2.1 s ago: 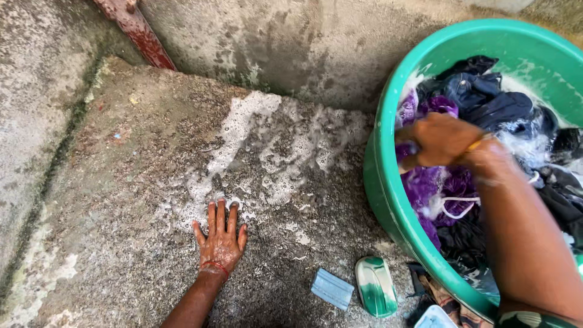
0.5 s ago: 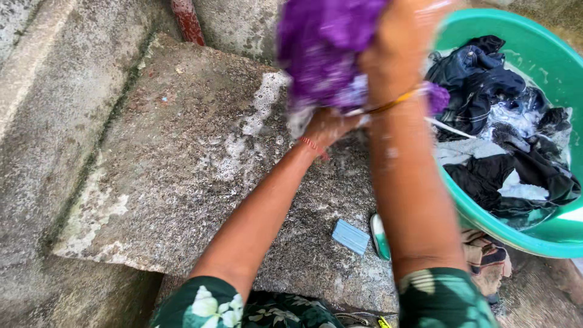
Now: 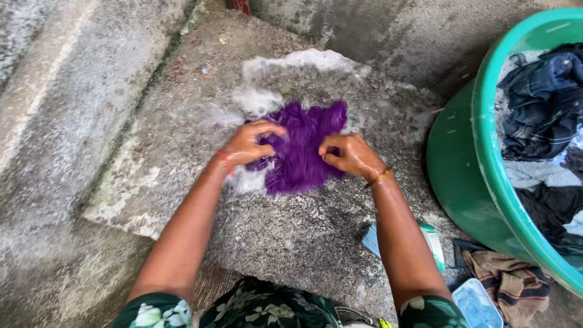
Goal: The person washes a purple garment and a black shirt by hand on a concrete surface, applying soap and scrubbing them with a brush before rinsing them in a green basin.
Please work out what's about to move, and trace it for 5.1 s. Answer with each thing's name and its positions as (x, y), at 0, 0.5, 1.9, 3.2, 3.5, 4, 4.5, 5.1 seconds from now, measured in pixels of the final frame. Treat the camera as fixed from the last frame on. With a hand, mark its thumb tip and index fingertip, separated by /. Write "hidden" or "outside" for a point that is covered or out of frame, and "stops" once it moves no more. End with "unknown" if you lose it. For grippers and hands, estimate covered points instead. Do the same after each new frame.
purple garment with white drawstring: (299, 148) (313, 120) (305, 188) (300, 208) (300, 199) (298, 186) (359, 235) outside
left hand: (269, 145)/(274, 127) (307, 122)/(304, 121) (314, 154)/(308, 143) (310, 167)/(298, 165) (314, 162)/(301, 158) (309, 165)/(293, 154) (419, 278)/(407, 225) outside
right hand: (330, 145)/(329, 143) (320, 125)/(322, 116) (315, 154)/(329, 141) (296, 199)/(311, 163) (298, 193)/(314, 155) (298, 229)/(327, 178) (369, 254)/(367, 227) outside

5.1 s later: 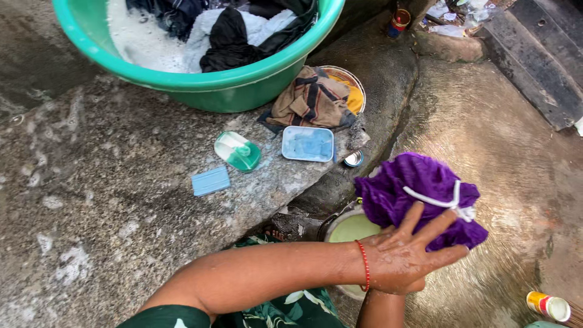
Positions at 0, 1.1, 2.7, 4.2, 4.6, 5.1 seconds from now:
purple garment with white drawstring: (419, 199) (355, 93) (355, 93) hidden hidden hidden
black shirt: (228, 43) (228, 43) outside (132, 138) (151, 113) (87, 188)
left hand: (414, 277)/(461, 250) (160, 219)/(147, 209) (105, 205)/(102, 185) (174, 88)/(155, 91) (101, 89)/(113, 95) outside
right hand: (439, 196)/(429, 175) outside outside (181, 60)/(181, 58) (186, 59)/(166, 43) (151, 47)/(151, 43)

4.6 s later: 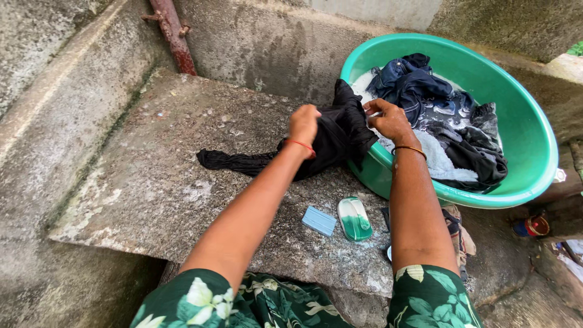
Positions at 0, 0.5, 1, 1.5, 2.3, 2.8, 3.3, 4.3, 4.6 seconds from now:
black shirt: (328, 137) (279, 147) (240, 147) (228, 175) (254, 183) (250, 173) (253, 71) (268, 158) (258, 177)
blue ridged soap bar: (320, 220) (320, 220) (320, 220) (320, 220) (320, 220) (320, 220) (320, 220) (225, 199) (275, 141)
left hand: (313, 107)/(315, 114) (209, 104)/(208, 111) (189, 141)/(182, 141) (208, 150)/(196, 154) (235, 195)/(236, 198) (203, 152)/(196, 148) (193, 90)/(180, 60) (238, 249)/(233, 245) (230, 253)/(223, 252)
right hand: (371, 122)/(365, 108) (364, 104)/(363, 102) (292, 93)/(293, 89) (263, 142)/(258, 140) (265, 212)/(265, 196) (309, 140)/(301, 133) (366, 35)/(365, 10) (222, 218)/(217, 207) (260, 146)/(265, 143)

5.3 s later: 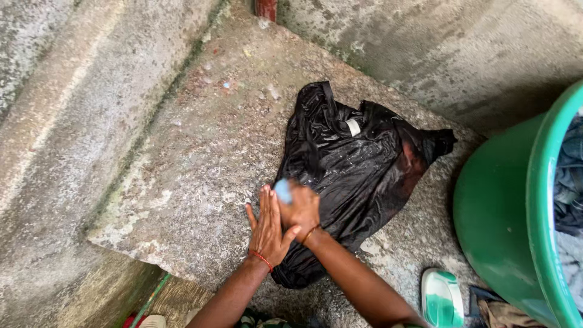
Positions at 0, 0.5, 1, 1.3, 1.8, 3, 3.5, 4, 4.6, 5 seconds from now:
black shirt: (351, 178) (347, 185) (334, 187) (353, 199) (345, 207) (335, 205) (338, 204) (336, 199) (322, 205) (312, 212)
blue ridged soap bar: (284, 191) (281, 180) (353, 194) (395, 179) (387, 146) (354, 213) (385, 275) stops
left hand: (298, 224)/(272, 189) (302, 222)/(272, 188) (310, 165)/(306, 147) (320, 253)/(311, 240) (304, 265)/(293, 252) (310, 216)/(305, 188) (320, 233)/(300, 191) (324, 230)/(300, 185) (328, 198)/(310, 174) (358, 194)/(351, 192)
right hand: (278, 196)/(285, 176) (284, 185)/(287, 170) (339, 200)/(348, 186) (375, 181)/(382, 174) (365, 152)/(379, 141) (345, 221)/(351, 204) (353, 153)/(357, 139) (379, 153)/(383, 135) (331, 180)/(350, 167) (357, 187)/(353, 192)

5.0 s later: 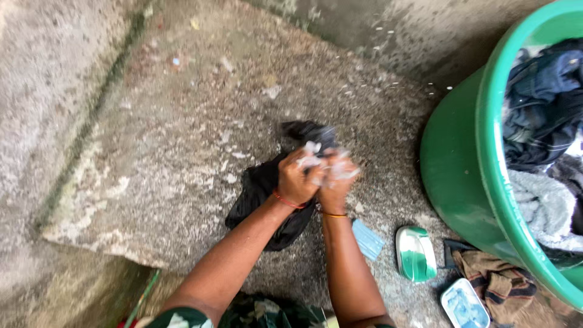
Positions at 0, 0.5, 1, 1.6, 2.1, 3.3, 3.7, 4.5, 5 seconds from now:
black shirt: (282, 187) (280, 200) (288, 154) (313, 163) (293, 192) (287, 210) (288, 205) (361, 278) outside
left hand: (322, 161)/(316, 161) (272, 178)/(256, 173) (299, 173)/(301, 177) (316, 167)/(311, 157) (303, 153)/(296, 154) (287, 195)/(279, 190) (290, 185)/(282, 180) (404, 255)/(384, 237) (376, 235)/(374, 229)
right hand: (325, 156)/(323, 162) (303, 177)/(304, 166) (303, 173)/(302, 166) (322, 178)/(321, 158) (303, 170)/(318, 157) (272, 220)/(285, 189) (274, 215)/(289, 187) (382, 275)/(378, 218) outside

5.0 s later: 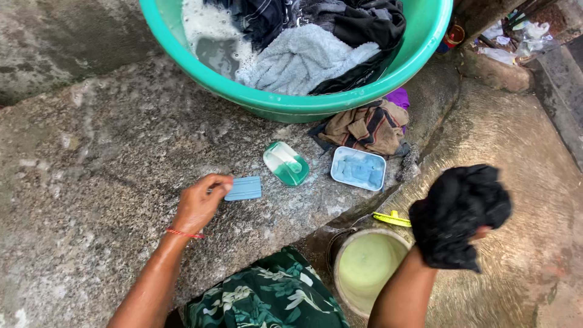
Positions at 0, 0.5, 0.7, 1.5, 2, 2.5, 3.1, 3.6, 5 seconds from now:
dark navy garment: (262, 18) (262, 18) (262, 18) (262, 18) outside outside outside outside (236, 30)
left hand: (227, 187)/(230, 183) (189, 193)/(192, 191) (176, 203)/(181, 199) (168, 212)/(175, 209) (161, 189)/(169, 185) (156, 198)/(166, 195) (72, 248)/(83, 242) (69, 215)/(80, 209) (251, 18)/outside
right hand: (472, 193)/(475, 180) (526, 42)/(510, 45) outside (276, 32)/outside (274, 37)/(298, 25) (270, 35)/(290, 34) (295, 5)/outside outside (316, 7)/outside

